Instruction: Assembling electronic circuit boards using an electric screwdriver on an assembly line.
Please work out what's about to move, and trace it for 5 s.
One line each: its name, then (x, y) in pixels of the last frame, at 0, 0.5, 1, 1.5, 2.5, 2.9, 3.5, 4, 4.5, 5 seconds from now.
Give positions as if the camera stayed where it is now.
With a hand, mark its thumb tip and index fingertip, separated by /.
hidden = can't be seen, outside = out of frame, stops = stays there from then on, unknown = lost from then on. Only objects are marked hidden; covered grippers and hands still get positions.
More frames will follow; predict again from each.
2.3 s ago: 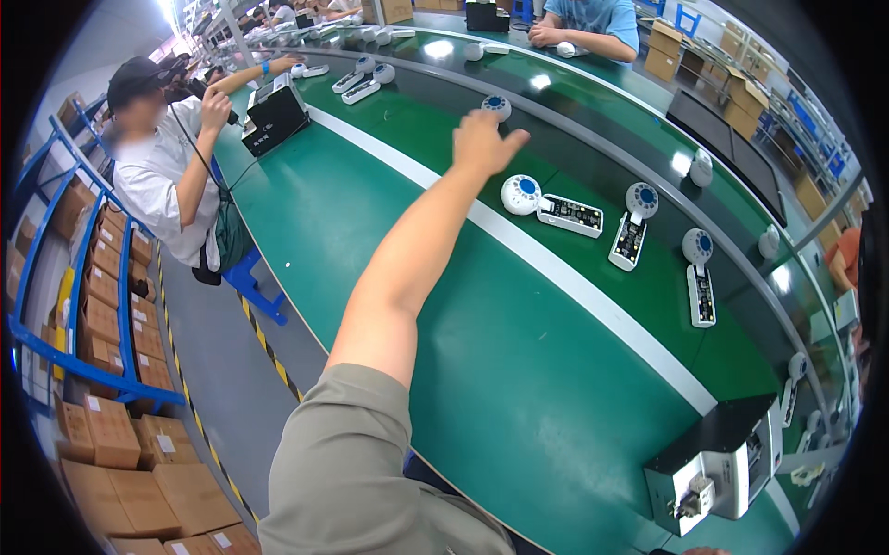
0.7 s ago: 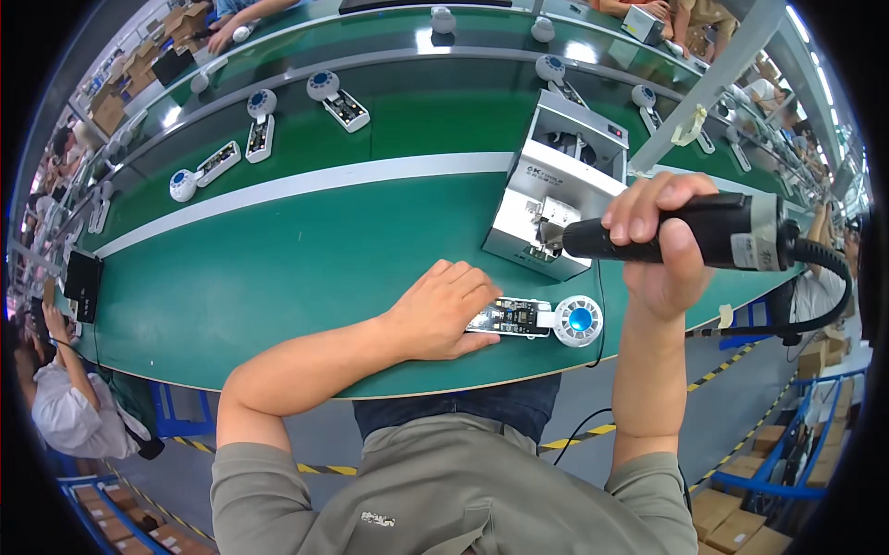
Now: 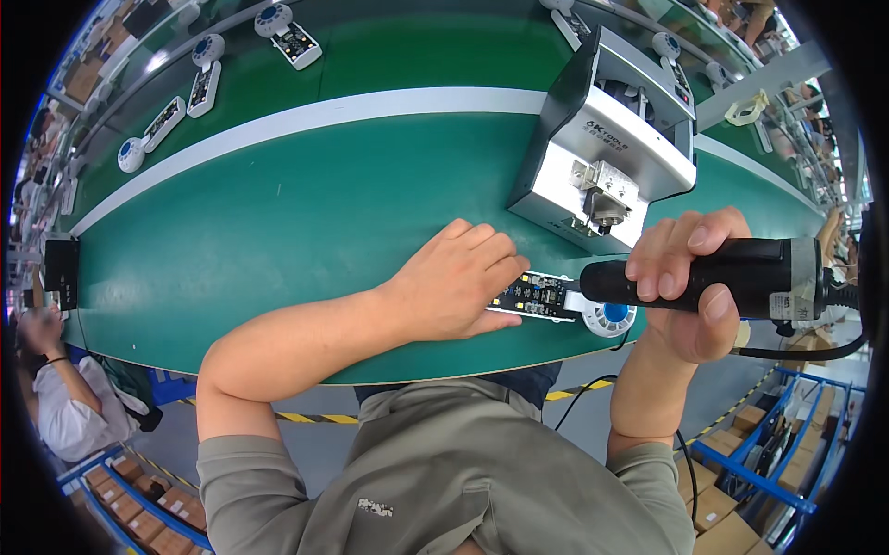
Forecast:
white handheld fan with exposed circuit board: (553, 298) (555, 292) (555, 289) (555, 285) (557, 279) (556, 279) (556, 279) (555, 280) (553, 286) (550, 293)
black electric screwdriver: (728, 279) (697, 268) (694, 260) (688, 248) (710, 241) (711, 218) (707, 219) (685, 276) (673, 295) (669, 247)

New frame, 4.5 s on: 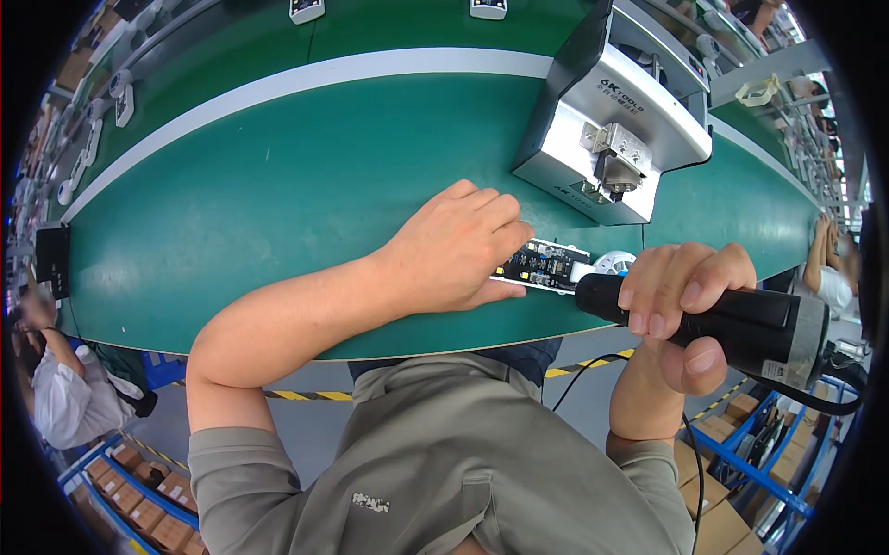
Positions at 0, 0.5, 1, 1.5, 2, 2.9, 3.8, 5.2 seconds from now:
white handheld fan with exposed circuit board: (558, 268) (554, 274) (556, 269) (554, 265) (550, 259) (563, 243) (571, 212) (567, 194)
black electric screwdriver: (702, 318) (703, 252) (719, 279) (708, 269) (681, 234) (651, 176) (642, 131) (675, 151)
left hand: (511, 283)/(521, 237) (507, 288)/(522, 240) (536, 262)/(545, 228) (532, 249)/(534, 240) (517, 270)/(518, 221) (522, 255)/(522, 213) (539, 225)/(531, 186) (531, 195)/(526, 160)
right hand: (705, 365)/(708, 287) (701, 262)/(693, 197) (743, 309)/(743, 221) (758, 330)/(768, 228) (718, 277)/(705, 184) (625, 184)/(617, 142) (627, 132)/(605, 93) (729, 173)/(702, 133)

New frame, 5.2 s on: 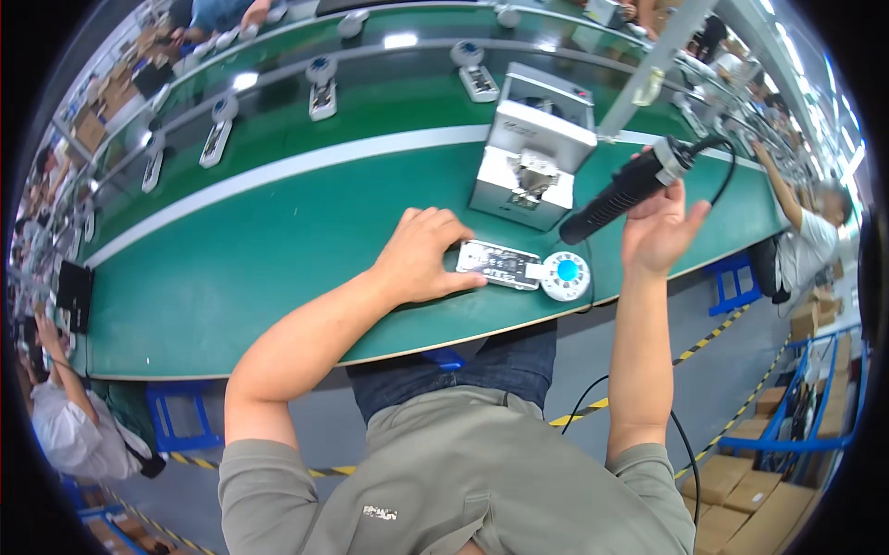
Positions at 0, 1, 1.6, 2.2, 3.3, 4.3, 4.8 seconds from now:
white handheld fan with exposed circuit board: (521, 269) (549, 256) stops
black electric screwdriver: (626, 190) (690, 154) stops
left hand: (476, 279)/(467, 241) (635, 425)/(637, 423) (658, 424)/(659, 418) (642, 435)/(652, 423) (623, 418)/(628, 416) (607, 407)/(613, 408) unknown
right hand: (698, 194)/(658, 158) (646, 179)/(663, 179) (652, 176)/(684, 173) (657, 178)/(685, 178) (716, 203)/(708, 190) (733, 215)/(706, 188) (734, 218)/(708, 191)

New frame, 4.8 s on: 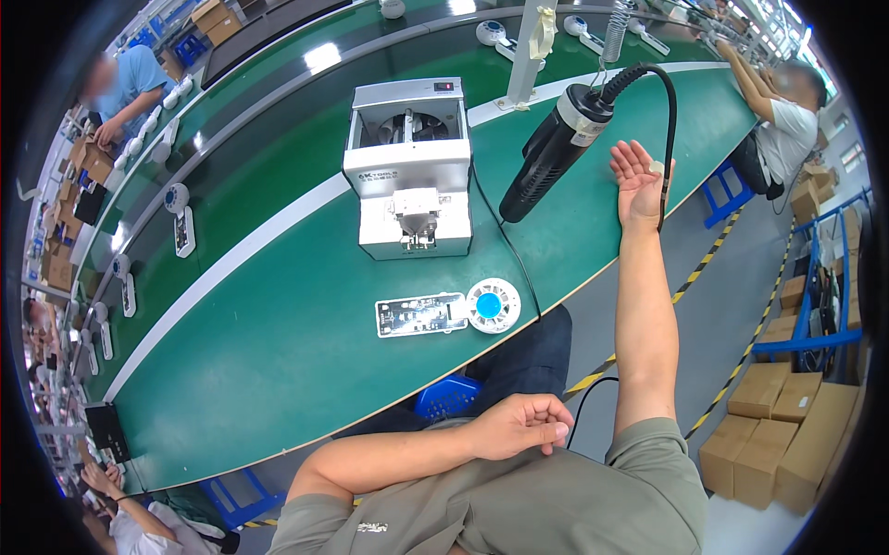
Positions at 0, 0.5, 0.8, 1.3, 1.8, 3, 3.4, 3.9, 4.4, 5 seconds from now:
right hand: (671, 162)/(631, 143) (672, 161)/(635, 141) (672, 162)/(636, 140) (656, 162)/(640, 137) (663, 157)/(633, 132) (554, 167)/(579, 140) (572, 157)/(592, 135) (598, 205)/(623, 178) unknown

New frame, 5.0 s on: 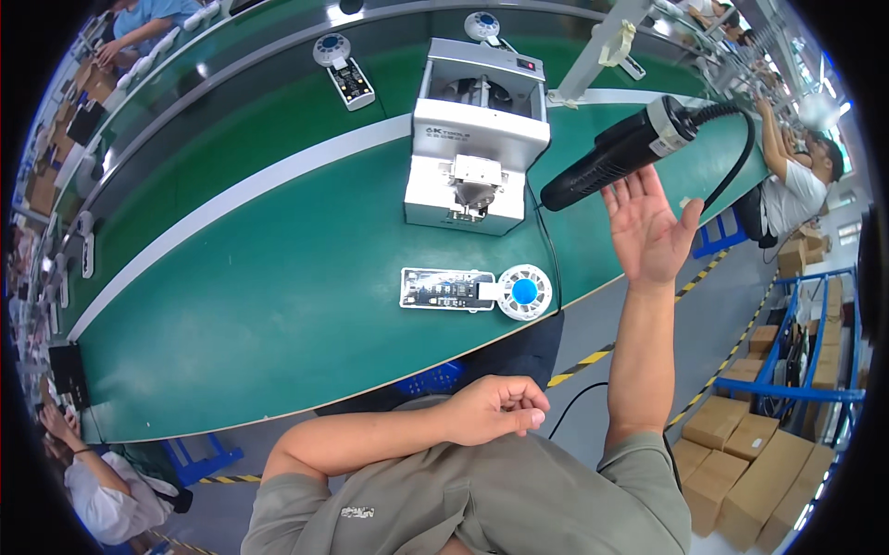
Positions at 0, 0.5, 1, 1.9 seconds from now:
black electric screwdriver: (617, 154) (609, 169) (600, 186) (591, 207)

